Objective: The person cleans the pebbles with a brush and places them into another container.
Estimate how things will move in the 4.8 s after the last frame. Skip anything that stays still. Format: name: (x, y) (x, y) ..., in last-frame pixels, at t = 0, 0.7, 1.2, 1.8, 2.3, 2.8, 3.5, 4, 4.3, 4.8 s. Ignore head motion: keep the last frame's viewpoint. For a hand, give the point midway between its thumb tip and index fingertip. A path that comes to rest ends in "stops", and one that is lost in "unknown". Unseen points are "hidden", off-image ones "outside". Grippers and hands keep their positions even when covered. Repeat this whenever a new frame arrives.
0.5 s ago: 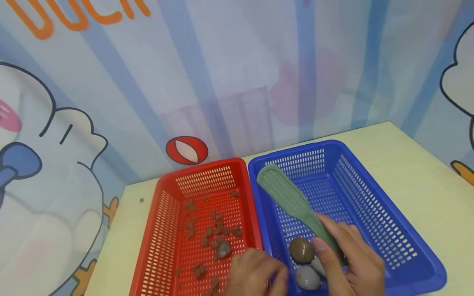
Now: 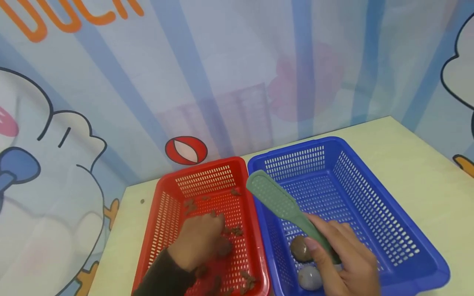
green cleaning brush: (290, 211) (263, 234) (259, 238) (255, 246) (246, 260) (246, 263) (249, 258) (266, 237) (305, 208) (313, 206)
dark gray-brown pebble: (224, 246) (226, 244) (228, 242) (228, 242) (228, 241) (228, 244) (235, 253) (240, 260) (272, 261) (287, 271)
left hand: (225, 234) (228, 212) (234, 229) (232, 232) (225, 232) (225, 230) (230, 238) (240, 244) (280, 256) (302, 273)
right hand: (301, 219) (277, 237) (271, 237) (268, 243) (262, 252) (260, 254) (263, 251) (279, 237) (314, 216) (319, 215)

